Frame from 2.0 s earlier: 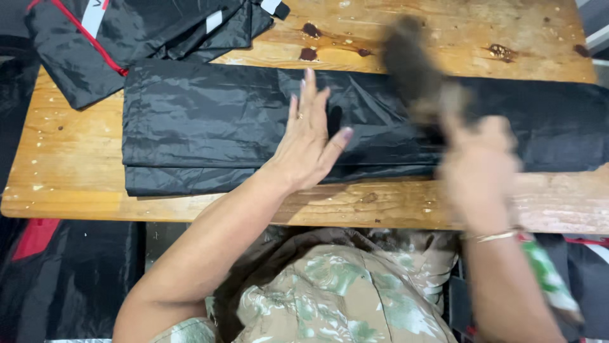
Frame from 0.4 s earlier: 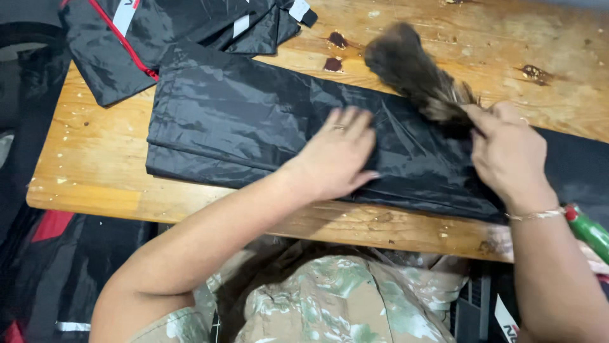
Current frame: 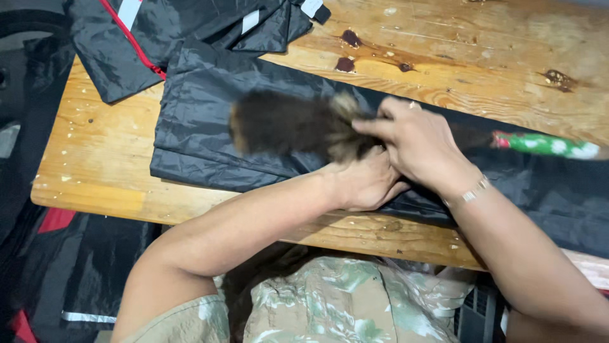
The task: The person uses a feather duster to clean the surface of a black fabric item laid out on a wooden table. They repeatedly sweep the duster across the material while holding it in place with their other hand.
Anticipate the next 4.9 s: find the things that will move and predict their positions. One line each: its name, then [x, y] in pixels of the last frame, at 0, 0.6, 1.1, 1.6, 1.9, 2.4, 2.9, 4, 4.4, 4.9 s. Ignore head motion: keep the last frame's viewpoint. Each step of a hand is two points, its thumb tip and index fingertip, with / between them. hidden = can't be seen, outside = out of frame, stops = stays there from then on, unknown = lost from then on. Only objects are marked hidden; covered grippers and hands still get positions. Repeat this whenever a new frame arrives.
feather duster with green handle: [366, 131] [412, 112] [486, 142] [481, 140] [456, 158] [383, 149] [474, 154] [512, 163] [425, 150] [431, 158]
long black nylon fabric garment: [390, 162] [384, 153] [403, 156] [410, 157] [409, 161] [403, 158] [409, 158] [394, 162] [386, 159] [345, 160]
left hand: [413, 182]/[410, 163] [409, 185]/[416, 145] [413, 161]/[406, 102] [416, 170]/[407, 113] [408, 169]/[395, 122] [390, 164]/[381, 135] [398, 165]/[392, 113] [368, 167]/[368, 124] [403, 166]/[401, 117] [403, 167]/[401, 119]
right hand: [386, 135]/[356, 128] [425, 129]/[409, 107] [485, 165]/[474, 152] [481, 158]/[487, 130] [484, 206]/[506, 170] [403, 197]/[404, 159] [474, 201]/[480, 171] [500, 209]/[507, 179] [435, 200]/[438, 165] [441, 209]/[443, 174]

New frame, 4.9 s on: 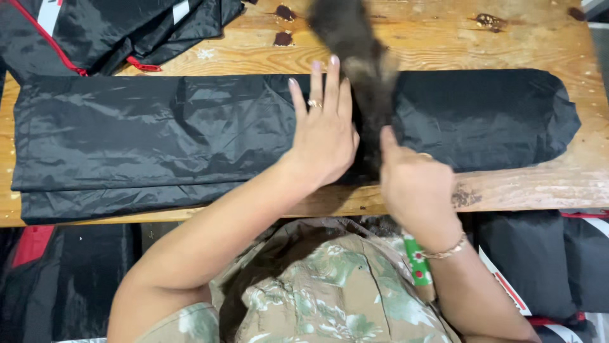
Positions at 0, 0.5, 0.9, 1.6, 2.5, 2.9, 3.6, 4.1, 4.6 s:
feather duster with green handle: [375, 114] [420, 109] [424, 105] [360, 106] [441, 91] [478, 95] [491, 94] [440, 80] [444, 85]
long black nylon fabric garment: [295, 133] [263, 136] [232, 135] [229, 136] [240, 135] [255, 133] [234, 99] [239, 82] [278, 99]
left hand: [351, 129]/[340, 82] [341, 126]/[323, 89] [334, 120]/[319, 74] [338, 123]/[328, 77] [359, 173]/[353, 145] [354, 125]/[348, 131] outside/[378, 10] [359, 78]/[351, 54] [405, 138]/[391, 90]
right hand: [393, 162]/[389, 128] [422, 157]/[423, 125] [435, 162]/[432, 127] [386, 155]/[372, 124] [450, 124]/[450, 94] [478, 129]/[490, 95] [490, 133]/[506, 99] [446, 124]/[449, 96] [455, 125]/[458, 90]

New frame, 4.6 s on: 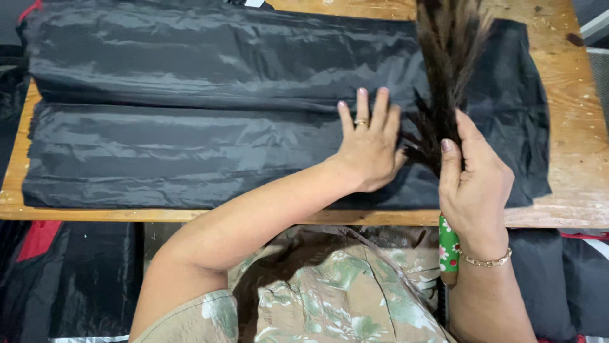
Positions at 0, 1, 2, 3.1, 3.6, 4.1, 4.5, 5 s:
feather duster with green handle: [443, 105] [470, 106] [306, 129] [390, 113] [485, 110] [361, 107] [345, 125] [398, 120]
long black nylon fabric garment: [285, 110] [296, 113] [300, 109] [302, 112] [301, 113] [303, 116] [305, 113] [312, 113]
left hand: [407, 152]/[394, 106] [331, 93]/[313, 63] [310, 84]/[273, 34] [329, 88]/[300, 51] [321, 80]/[289, 46] [317, 82]/[283, 45] [327, 109]/[314, 93] [335, 107]/[321, 72]
right hand: [453, 142]/[457, 110] [460, 146]/[468, 128] [327, 160]/[313, 136] [401, 158]/[399, 144] [470, 152]/[477, 146] [380, 150]/[377, 128] [365, 167]/[363, 140] [403, 168]/[404, 149]

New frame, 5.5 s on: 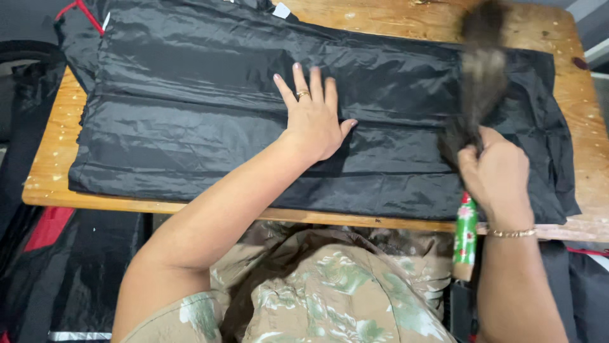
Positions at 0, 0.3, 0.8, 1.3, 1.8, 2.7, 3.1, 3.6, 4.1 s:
feather duster with green handle: [474, 119] [431, 112] [378, 128] [399, 105] [427, 126] [409, 159] [456, 135] [455, 137] [428, 139]
long black nylon fabric garment: [328, 122] [340, 126] [400, 145] [400, 142] [398, 140] [394, 143] [391, 144] stops
left hand: [356, 121]/[333, 80] [378, 125]/[341, 89] [353, 147]/[340, 118] [364, 148]/[341, 106] [348, 125]/[339, 115] [319, 66]/[320, 50] [325, 62]/[315, 47] [314, 57]/[293, 43] [309, 63]/[310, 49]
right hand: [470, 151]/[475, 144] [441, 149]/[441, 123] [404, 174]/[396, 148] [436, 133]/[416, 113] [457, 161]/[447, 142] [438, 186]/[441, 173] [465, 169]/[474, 160] [467, 167]/[474, 157] [450, 173]/[441, 147]

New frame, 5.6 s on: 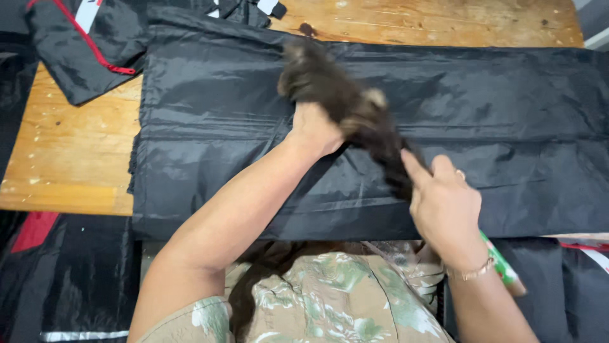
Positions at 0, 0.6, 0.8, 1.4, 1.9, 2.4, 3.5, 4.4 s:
feather duster with green handle: [385, 148] [345, 136] [373, 89] [312, 111] [334, 79] [349, 88] [440, 125] [419, 136]
left hand: [355, 103]/[339, 87] [382, 162]/[374, 128] [381, 164]/[376, 121] [380, 162]/[374, 125] [381, 163]/[374, 121] [381, 166]/[374, 118] [369, 122]/[328, 77] [357, 144]/[332, 98]
right hand: [428, 182]/[412, 154] [397, 132]/[371, 130] [407, 98]/[388, 93] [350, 103]/[338, 99] [357, 89]/[350, 82] [379, 98]/[372, 90] [453, 165]/[449, 162] [439, 166]/[437, 151]

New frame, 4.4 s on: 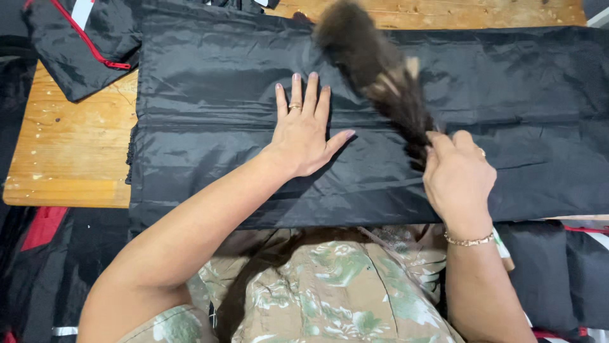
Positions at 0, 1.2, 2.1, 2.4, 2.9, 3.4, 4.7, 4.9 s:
feather duster with green handle: [414, 122] [368, 121] [395, 120] [432, 114] [409, 109] [438, 102] [440, 101] [502, 103]
long black nylon fabric garment: [381, 126] [328, 119] [333, 118] [326, 117] [325, 120] [315, 119] [335, 115] [343, 113]
left hand: [351, 131]/[325, 87] [344, 134]/[328, 99] [336, 107]/[297, 69] [322, 91]/[293, 67] [335, 107]/[305, 79] [333, 154]/[305, 121] [348, 163]/[315, 119] [341, 153]/[309, 103]
right hand: [435, 152]/[432, 136] [405, 159]/[394, 132] [424, 155]/[411, 136] [447, 153]/[440, 137] [425, 147]/[420, 123] [450, 134]/[448, 114] [452, 141]/[448, 128] [489, 135]/[495, 134]

